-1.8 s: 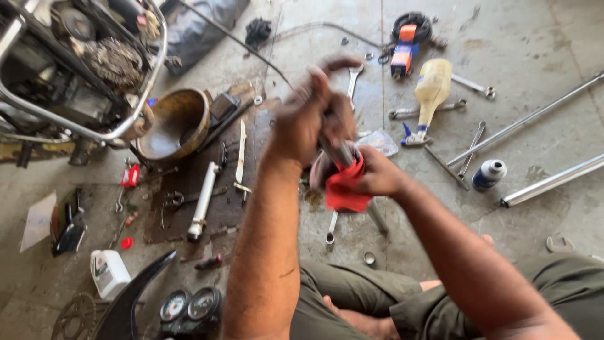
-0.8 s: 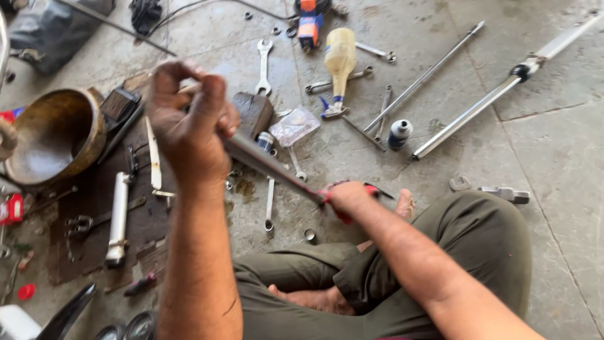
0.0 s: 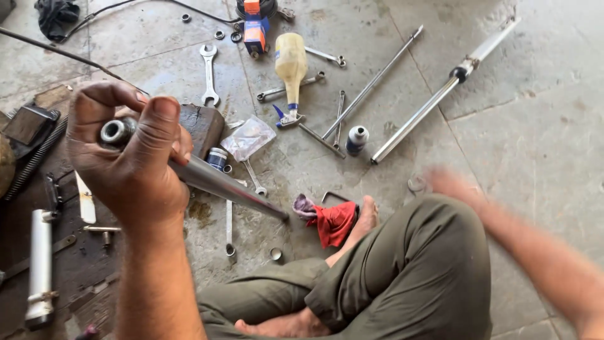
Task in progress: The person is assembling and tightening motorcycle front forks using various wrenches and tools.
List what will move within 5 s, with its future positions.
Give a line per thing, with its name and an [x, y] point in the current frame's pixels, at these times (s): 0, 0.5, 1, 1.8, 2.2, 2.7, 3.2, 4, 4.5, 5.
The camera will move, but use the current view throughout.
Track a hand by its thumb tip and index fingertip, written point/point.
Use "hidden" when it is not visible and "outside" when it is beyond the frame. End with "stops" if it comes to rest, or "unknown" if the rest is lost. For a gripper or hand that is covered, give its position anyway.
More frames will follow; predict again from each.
steel fork tube: [206, 177] [187, 177] [204, 205] [197, 225] [203, 235] [213, 226] [206, 234] [254, 213] [219, 222] [252, 214]
large open-end wrench: [418, 187] [418, 187] [419, 139] [242, 150] [263, 110] [319, 31] [262, 77] [247, 125] [236, 160] [140, 116]
left hand: [155, 100]/[140, 109] [136, 104]/[116, 117] [180, 130]/[159, 139] [194, 142]/[181, 140] [206, 154]/[199, 139] [215, 146]/[206, 128] [209, 153]/[196, 132] [270, 151]/[264, 128] [225, 129]/[230, 125] [272, 159]/[273, 160]
right hand: [428, 199]/[422, 175] [438, 191]/[441, 174] [421, 157]/[426, 130] [268, 188]/[248, 137] [304, 132]/[309, 118] outside/[322, 24] [275, 19]/[264, 77] [83, 181]/[102, 164] [244, 157]/[239, 143] [67, 130]/[76, 106]

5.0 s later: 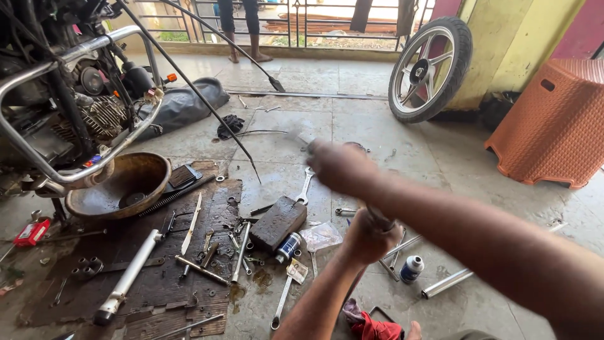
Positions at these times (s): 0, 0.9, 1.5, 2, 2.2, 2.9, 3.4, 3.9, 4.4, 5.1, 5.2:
steel fork tube: [364, 263] [354, 266] [343, 282] [345, 273] [340, 274] [332, 273] [331, 268] [330, 262] [338, 254] [348, 255] [348, 257]
large open-end wrench: [342, 178] [349, 169] [365, 272] [382, 257] [408, 225] [389, 253] [296, 237] [438, 228] [381, 287] stops
left hand: [394, 230]/[393, 232] [386, 224]/[387, 226] [378, 219]/[375, 218] [375, 213]/[372, 208] [368, 213]/[368, 211] [357, 213]/[360, 209] [387, 227]/[392, 224] [348, 213]/[338, 214] [359, 212]/[351, 211] [373, 202]/[354, 207] [376, 204]/[359, 207]
right hand: [311, 170]/[315, 163] [304, 146]/[312, 124] [339, 316]/[354, 293] [356, 290]/[377, 294] [468, 213]/[452, 219] [401, 263]/[392, 255] [301, 244]/[296, 235] [446, 197]/[435, 209] [370, 286]/[374, 280] [344, 209]/[372, 197] [348, 204]/[371, 192]

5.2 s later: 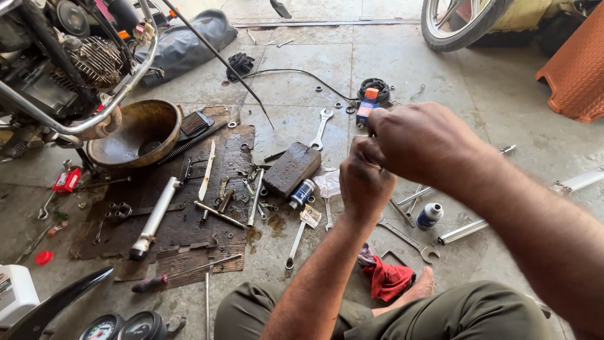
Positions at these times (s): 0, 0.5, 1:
left hand: [402, 149]/[381, 152] [391, 153]/[386, 156] [394, 155]/[383, 140]
right hand: [367, 150]/[396, 135] [393, 152]/[395, 150] [387, 151]/[363, 155]

